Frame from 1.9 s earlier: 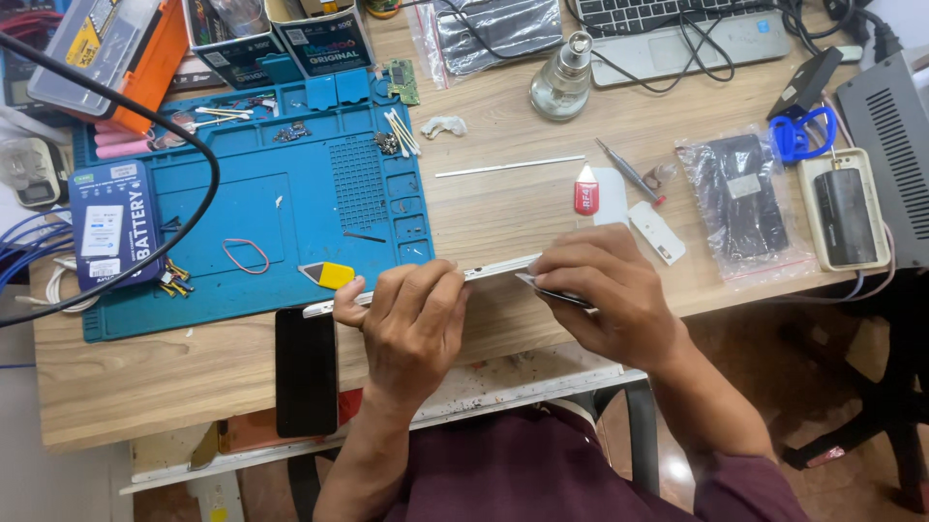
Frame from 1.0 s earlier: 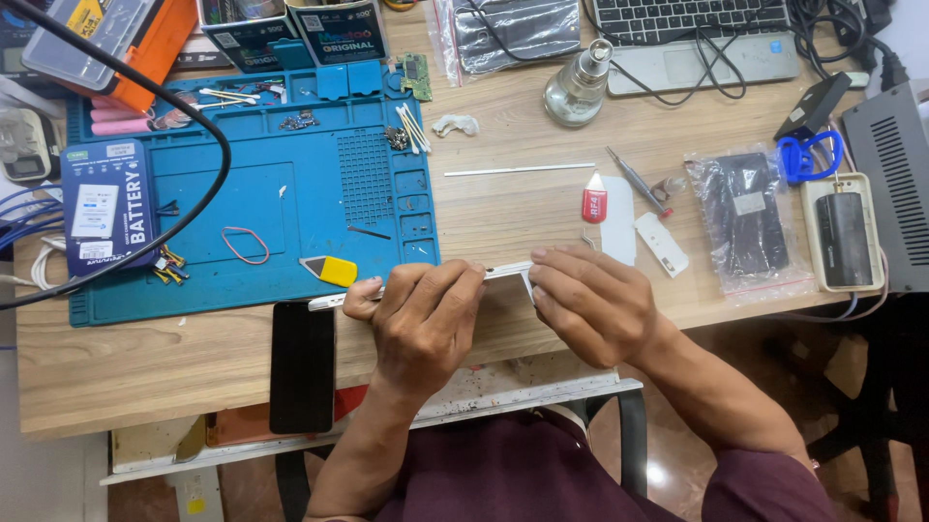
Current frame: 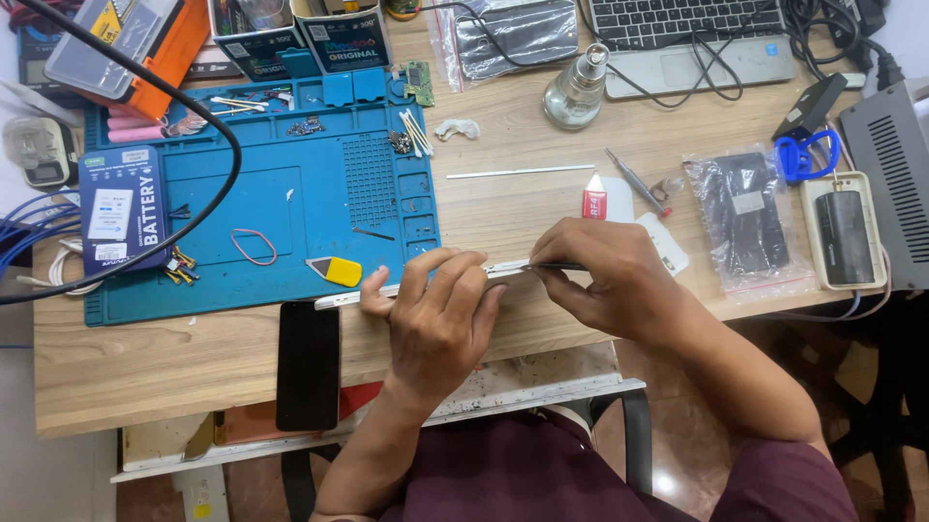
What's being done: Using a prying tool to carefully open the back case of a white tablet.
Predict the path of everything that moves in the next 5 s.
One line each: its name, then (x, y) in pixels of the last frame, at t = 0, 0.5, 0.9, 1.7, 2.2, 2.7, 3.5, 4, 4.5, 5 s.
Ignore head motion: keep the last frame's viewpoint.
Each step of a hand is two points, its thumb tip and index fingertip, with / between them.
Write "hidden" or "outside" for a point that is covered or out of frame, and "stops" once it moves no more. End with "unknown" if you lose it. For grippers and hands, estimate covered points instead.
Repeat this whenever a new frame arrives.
white tablet: (453, 278) (455, 273) (455, 272) (455, 272) (459, 277) (466, 269) (538, 273) (566, 270) (534, 262) (526, 258)
thin metal prying tool with dark grip: (559, 267) (623, 279) (617, 277) (579, 261) (606, 252) (623, 246) (610, 242) (702, 246) (662, 234) (651, 231)
left hand: (503, 282)/(488, 281) (509, 273)/(488, 275) (506, 275)/(487, 274) (506, 272)/(486, 272) (521, 279)/(501, 276) (552, 265)/(536, 263) (552, 277)/(527, 291) (496, 280)/(458, 283) (453, 264)/(432, 266) (452, 239)/(426, 254)
right hand: (538, 262)/(533, 266) (593, 268)/(598, 269) (590, 264)/(592, 268) (578, 260)/(577, 267) (587, 253)/(585, 255) (595, 250)/(597, 249) (611, 238)/(601, 239) (694, 241)/(693, 233) (646, 226)/(651, 221) (626, 225)/(632, 220)

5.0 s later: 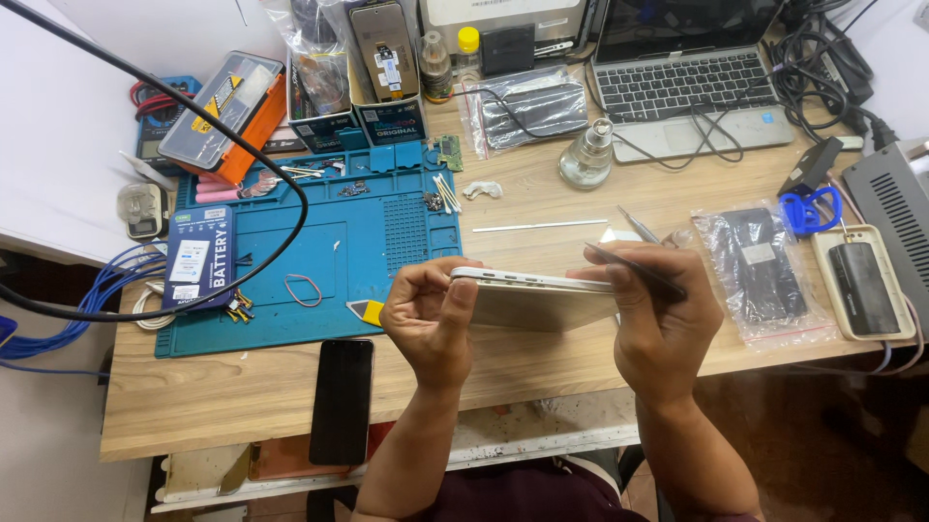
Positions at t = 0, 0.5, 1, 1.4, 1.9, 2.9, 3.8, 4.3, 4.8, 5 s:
white tablet: (534, 294) (534, 293) (533, 293) (533, 290) (531, 292) (546, 292) (556, 291) stops
thin metal prying tool with dark grip: (639, 271) (645, 300) (594, 318) (565, 298) (583, 314) (601, 299) (614, 301) (634, 301) (626, 304) (646, 305)
left hand: (472, 278)/(450, 292) (472, 269)/(451, 290) (471, 268)/(449, 290) (470, 267)/(448, 292) (468, 270)/(449, 292) (485, 267)/(468, 287) (597, 301)/(563, 289) stops
right hand: (617, 266)/(623, 262) (594, 276)/(605, 275) (571, 290)/(569, 303) (557, 296)/(559, 308) (566, 288)/(568, 298) (606, 291)/(602, 307) (612, 281)/(597, 291) (641, 305)/(638, 323) (629, 306)/(625, 313) (636, 292)/(632, 303)

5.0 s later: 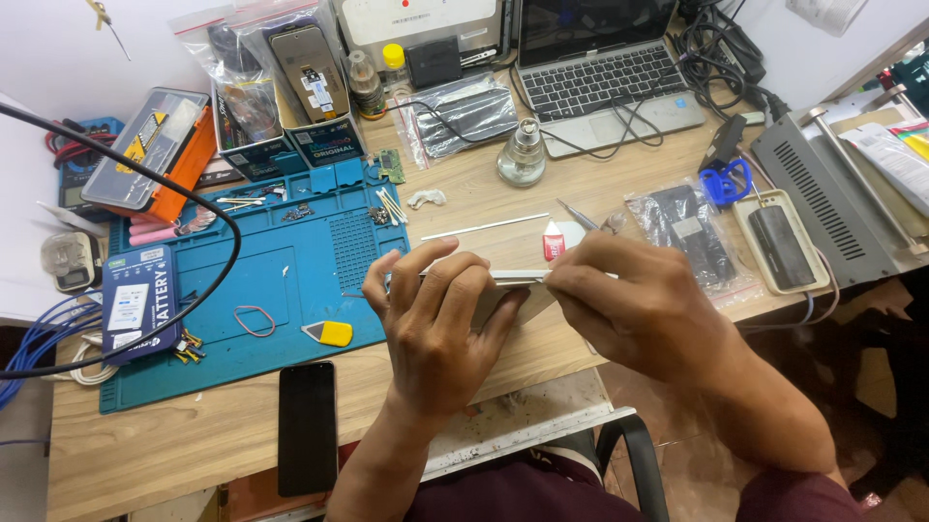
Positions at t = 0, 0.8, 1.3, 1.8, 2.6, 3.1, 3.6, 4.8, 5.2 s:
white tablet: (491, 284) (505, 278) (501, 280) (496, 280) (502, 272) (501, 280) (503, 285) (465, 305) (491, 302)
thin metal prying tool with dark grip: (566, 284) (601, 289) (616, 291) (580, 284) (687, 278) (640, 282) (600, 285) (583, 318) (595, 316)
left hand: (526, 286)/(489, 285) (542, 274)/(522, 284) (544, 277)/(523, 288) (545, 275)/(520, 286) (549, 266)/(522, 264) (546, 268)/(525, 261) (507, 288)/(479, 274) (381, 316)/(337, 304) (477, 299)/(455, 280)
right hand: (555, 273)/(553, 285) (594, 286)/(583, 288) (583, 292)/(581, 294) (576, 277)/(590, 302) (660, 257)/(666, 258) (562, 294)/(538, 291) (567, 276)/(554, 242) (546, 317)/(562, 323) (556, 318)/(554, 295)

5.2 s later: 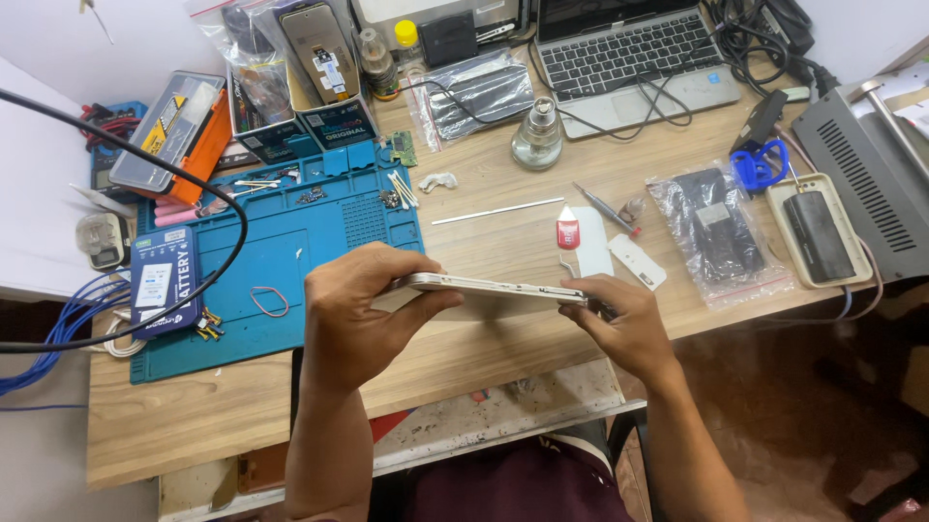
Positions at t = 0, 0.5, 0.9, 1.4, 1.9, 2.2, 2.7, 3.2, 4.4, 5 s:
white tablet: (486, 293) (490, 292) (476, 302) (456, 318) (454, 316) (456, 320) (458, 319) (464, 331) (475, 335) (472, 324)
thin metal prying tool with dark grip: (599, 307) (598, 315) (593, 319) (479, 320) (461, 321) (466, 322) (462, 326) (495, 336) (478, 339) (434, 347)
left hand: (464, 291)/(441, 271) (466, 276)/(427, 256) (426, 309)/(390, 302) (415, 329)/(381, 320) (415, 333)/(379, 321) (414, 337)/(382, 327) (420, 341)/(384, 332) (429, 345)/(393, 330) (443, 352)/(404, 340) (434, 341)/(398, 332)
right hand: (559, 308)/(558, 285) (567, 309)/(567, 291) (561, 317)/(565, 315) (474, 316)/(466, 328) (455, 331)/(456, 334) (464, 324)/(465, 334) (459, 350)/(454, 336) (477, 334)/(477, 337) (450, 340)/(443, 347) (431, 365)/(433, 361)

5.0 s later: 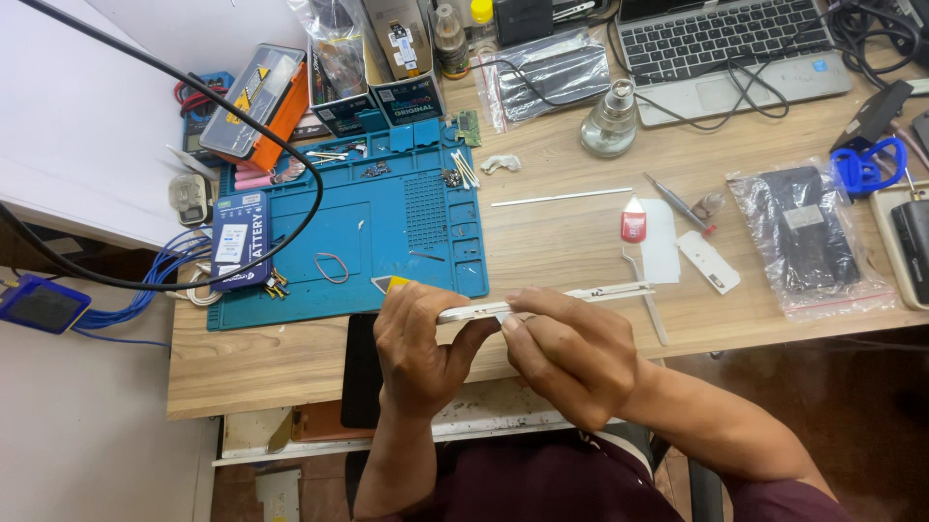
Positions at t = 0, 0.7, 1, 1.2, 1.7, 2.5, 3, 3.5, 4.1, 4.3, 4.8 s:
white tablet: (544, 303) (526, 308) (482, 308) (513, 300) (564, 292) (532, 291) (522, 301) (508, 311) (502, 309) stops
thin metal prying tool with dark grip: (508, 320) (555, 302) (588, 301) (622, 298) (663, 282) (583, 292) (566, 297) (543, 307) (474, 311) (456, 315) (453, 313)
left hand: (504, 316)/(469, 304) (514, 322)/(474, 303) (547, 311)/(484, 304) (580, 307)/(532, 300) (587, 311)/(521, 288) (564, 289)/(517, 296) (558, 302)/(513, 300) (535, 317)/(458, 315) (516, 311)/(427, 295) (501, 311)/(431, 298) (499, 306)/(430, 300)
right hand: (504, 337)/(505, 335) (515, 305)/(505, 311) (552, 299)/(552, 295) (588, 299)/(588, 293) (630, 282)/(637, 278) (569, 307)/(566, 298) (543, 290)/(551, 299) (533, 295)/(538, 308) (489, 324)/(487, 311) (477, 330)/(466, 318) (460, 323)/(467, 317)

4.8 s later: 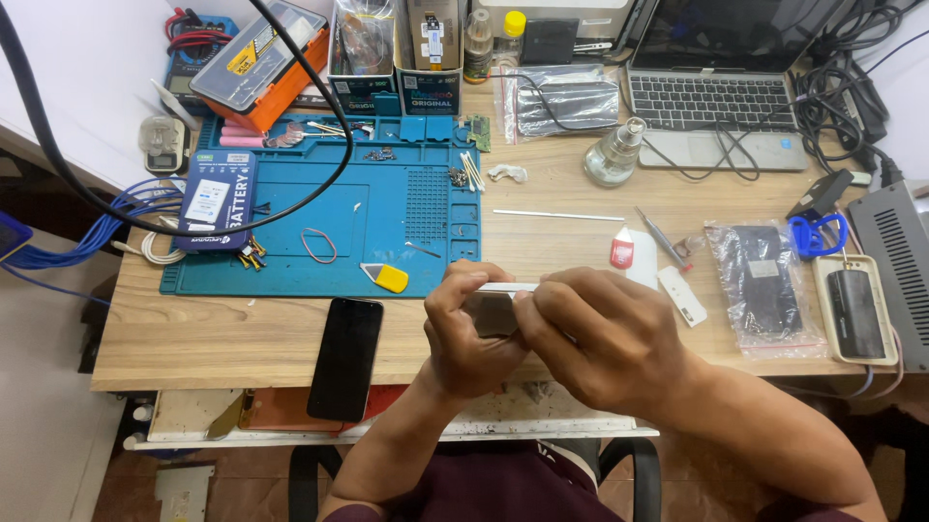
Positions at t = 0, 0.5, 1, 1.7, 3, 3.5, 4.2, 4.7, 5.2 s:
white tablet: (540, 302) (540, 310) (542, 311) (592, 315) (576, 309) (569, 313) (547, 333) (562, 279) (636, 272)
thin metal prying tool with dark grip: (518, 297) (526, 302) (557, 294) (700, 240) (655, 356) (654, 357) hidden hidden hidden
left hand: (535, 302)/(479, 284) (550, 301)/(491, 290) (539, 296)/(511, 313) (564, 322)/(516, 312) (523, 317)/(484, 275) (469, 313)/(503, 291) (415, 328)/(485, 311) (436, 290)/(496, 282) (604, 250)/(620, 262)
right hand: (528, 307)/(528, 304) (514, 298)/(537, 311) (532, 301)/(534, 300) (638, 247)/(646, 230) (622, 344)/(625, 337) (620, 341)/(620, 327) (637, 349)/(634, 340) (629, 284)/(630, 278) (637, 300)/(636, 295)

